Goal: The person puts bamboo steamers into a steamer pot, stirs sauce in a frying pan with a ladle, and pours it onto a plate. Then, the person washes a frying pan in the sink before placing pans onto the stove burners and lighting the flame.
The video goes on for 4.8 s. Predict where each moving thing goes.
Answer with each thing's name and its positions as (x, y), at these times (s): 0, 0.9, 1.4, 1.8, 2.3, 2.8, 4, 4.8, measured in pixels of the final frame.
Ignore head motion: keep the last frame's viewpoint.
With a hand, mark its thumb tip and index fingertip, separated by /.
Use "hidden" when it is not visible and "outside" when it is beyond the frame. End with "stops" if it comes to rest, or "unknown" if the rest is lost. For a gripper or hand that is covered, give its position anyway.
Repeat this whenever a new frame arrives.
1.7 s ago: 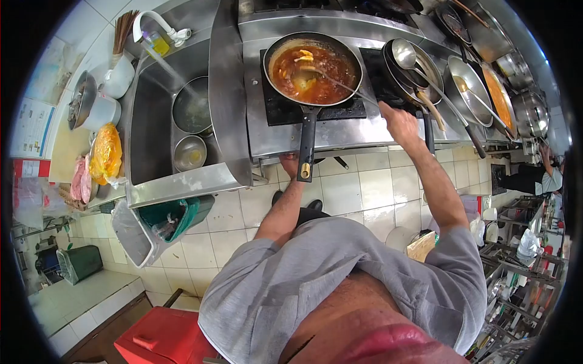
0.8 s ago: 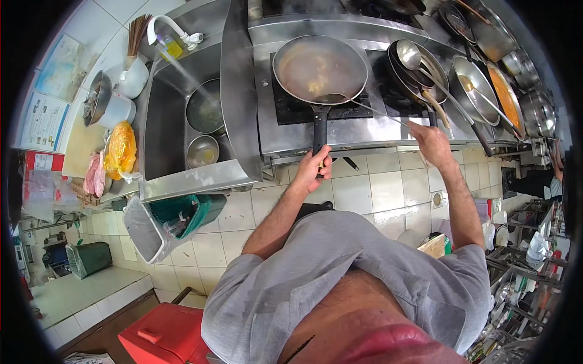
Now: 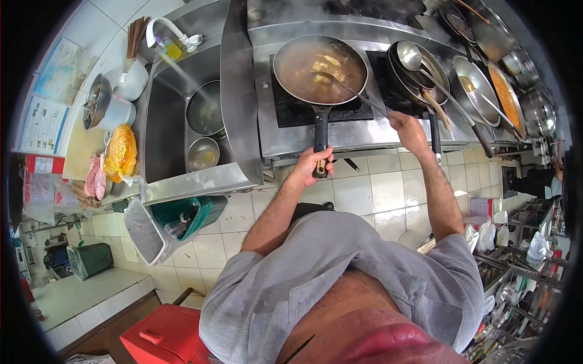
dark frying pan with black handle: (321, 71) (320, 71) (321, 71) (325, 74) (380, 151) (453, 258) (471, 355) (468, 362)
long all-steel ladle: (351, 91) (365, 92) (352, 69) (339, 100) (403, 184) (452, 302) (456, 361) (453, 355)
left hand: (330, 148)/(330, 150) (330, 149)/(330, 147) (332, 149)/(331, 147) (328, 158)/(322, 155) (328, 246)/(324, 238) (377, 307)/(378, 299) (448, 343)/(451, 340) (454, 340)/(456, 337)
right hand: (393, 121)/(391, 113) (419, 113)/(415, 106) (380, 96)/(380, 92) (377, 139)/(375, 134) (406, 220)/(405, 214) (430, 325)/(432, 323) outside (439, 360)/(437, 361)

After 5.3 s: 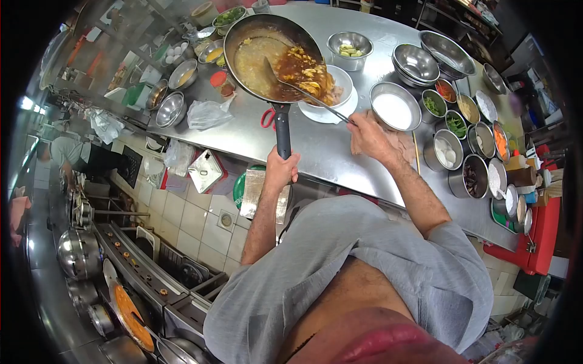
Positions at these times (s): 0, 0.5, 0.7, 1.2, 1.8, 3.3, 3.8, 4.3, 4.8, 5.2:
dark frying pan with black handle: (273, 60) (280, 55) (282, 53) (284, 52) (282, 53) (252, 65) (247, 67) (244, 72) (243, 79) (243, 80)
long all-steel ladle: (305, 94) (317, 68) (335, 61) (330, 97) (336, 95) (364, 93) (351, 89) (365, 79) (346, 103) (349, 103)
left hand: (298, 155)/(291, 152) (300, 153)/(293, 151) (299, 154)/(292, 151) (299, 152)/(292, 150) (297, 154)/(290, 151) (283, 152)/(277, 149) (281, 154)/(275, 153) (281, 159)/(274, 158) (281, 166)/(274, 165) (281, 167)/(274, 165)
right hand: (350, 126)/(352, 123) (352, 103)/(353, 91) (369, 96)/(366, 76) (371, 138)/(366, 117) (373, 129)/(367, 109) (407, 120)/(401, 104) (390, 114)/(382, 99) (409, 119)/(406, 106) (391, 131)/(385, 120) (392, 127)/(385, 117)

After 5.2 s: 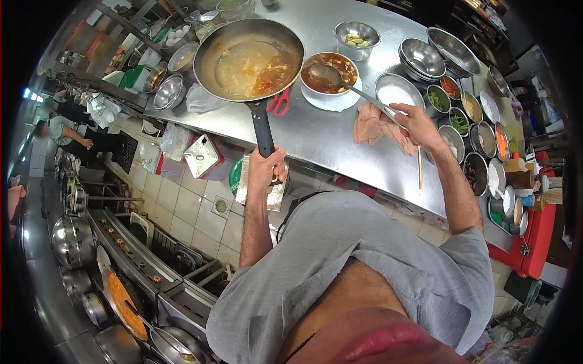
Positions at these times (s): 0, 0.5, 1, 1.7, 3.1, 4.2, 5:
dark frying pan with black handle: (249, 61) (251, 62) (249, 65) (267, 60) (258, 63) (250, 158) outside
long all-steel ladle: (355, 91) (353, 92) (364, 76) (334, 46) (368, 75) (312, 130) outside
left hand: (284, 152)/(276, 149) (285, 151)/(277, 151) (285, 150)/(278, 151) (296, 155)/(289, 153) (289, 153)/(282, 152) (336, 234)/(325, 235) outside
right hand: (398, 117)/(391, 107) (400, 111)/(390, 108) (412, 96)/(404, 92) (383, 98)/(379, 77) (409, 100)/(401, 94) (388, 127)/(374, 116) outside

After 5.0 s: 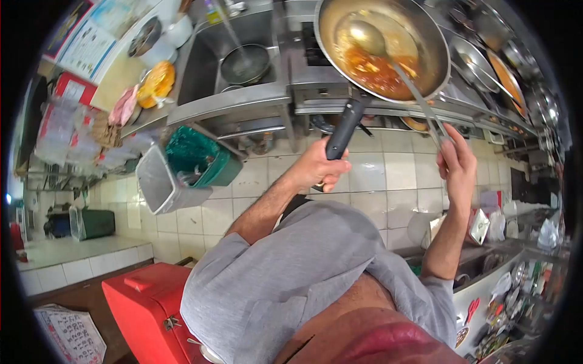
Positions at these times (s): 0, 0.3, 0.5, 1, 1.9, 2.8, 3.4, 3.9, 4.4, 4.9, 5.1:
dark frying pan with black handle: (381, 47) (212, 48) (153, 85) (107, 149) (112, 159) (122, 132) (132, 106) (140, 95) (137, 97) (140, 80) (160, 53)
long all-steel ladle: (401, 75) (216, 66) (167, 89) (124, 140) (126, 142) (132, 124) (149, 98) (168, 73) (174, 77) (186, 59) (202, 35)
small steel bowl: hidden hidden hidden (238, 108) (206, 61) (168, 104) stops
left hand: (350, 169)/(344, 157) (230, 148)/(224, 144) (192, 153)/(188, 153) (160, 167)/(158, 170) (162, 162)/(161, 167) (170, 157)/(167, 161) (175, 152)/(171, 155) (171, 152)/(166, 153) (168, 151)/(163, 152) (167, 133)/(162, 134) (176, 98)/(174, 102)
right hand: (444, 143)/(443, 128) (276, 48)/(277, 45) (236, 41)/(235, 43) (242, 100)/(249, 99) (203, 48)/(201, 48) (156, 100)/(165, 98) (191, 73)/(178, 76) (206, 78)/(201, 73) (214, 64)/(205, 61) (229, 64)/(226, 58) (231, 57)/(232, 49)

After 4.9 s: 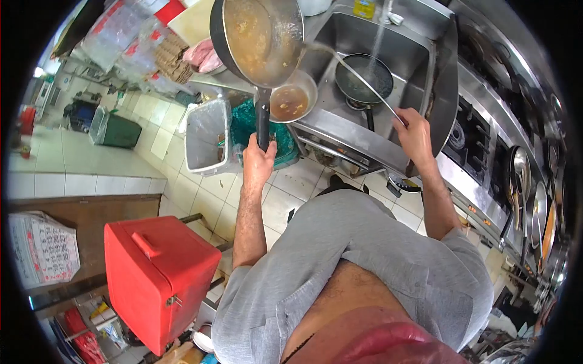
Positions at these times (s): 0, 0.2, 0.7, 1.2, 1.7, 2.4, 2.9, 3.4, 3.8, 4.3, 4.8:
dark frying pan with black handle: (259, 38) (307, 24) (367, 72) (366, 80) stops
long all-steel ladle: (351, 71) (384, 55) (381, 84) (373, 74) hidden hidden hidden hidden hidden hidden hidden
small steel bowl: (291, 98) (291, 98) (291, 98) (292, 89) (346, 114) outside outside hidden hidden hidden hidden
left hand: (274, 142)/(264, 137) (316, 118)/(307, 117) (373, 85)/(371, 84) (284, 92)/(273, 92) (304, 99)/(295, 100) (430, 287)/(430, 281) (481, 255)/(478, 246) (508, 234)/(507, 232) (511, 228)/(509, 229) (508, 239)/(508, 238) (509, 235)/(507, 230)
right hand: (395, 120)/(395, 109) (398, 109)/(401, 96) (383, 90)/(382, 89) (337, 86)/(342, 87) (361, 141)/(370, 138) outside outside (515, 261)/(517, 260) (524, 240)/(527, 237) (519, 226)/(513, 230) (519, 226)/(516, 227)

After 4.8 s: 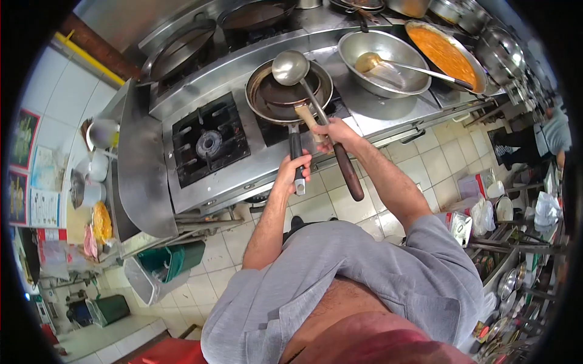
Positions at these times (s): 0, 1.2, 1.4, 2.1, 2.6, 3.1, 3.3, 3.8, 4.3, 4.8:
large ladle with dark wooden handle: (315, 105) (335, 60) (335, 60) (335, 60) (335, 60) (335, 60) (335, 60) hidden hidden hidden
silver frying pan with black handle: (290, 93) (287, 90) (278, 96) (144, 164) (82, 222) (107, 222) (103, 218) (97, 217) (97, 220) (96, 213)
steel bowl of raw shrimp: (77, 188) (77, 188) (77, 188) (77, 188) (77, 188) (77, 188) (77, 188) (76, 188) (76, 214) (89, 228)
left hand: (308, 157)/(306, 154) (308, 151)/(306, 151) (305, 158)/(299, 156) (194, 227)/(191, 223) (120, 270)/(118, 265) (133, 250)/(135, 248) (128, 244)/(129, 244) (116, 241)/(118, 242) stops
right hand: (314, 128)/(317, 132) (313, 116)/(313, 124) (312, 124)/(319, 126) (310, 136)/(314, 136) (252, 103)/(261, 93) (76, 191)/(79, 178) (69, 194)/(77, 180) (76, 186)/(77, 184) (77, 212)/(78, 211) (84, 217)/(86, 208)

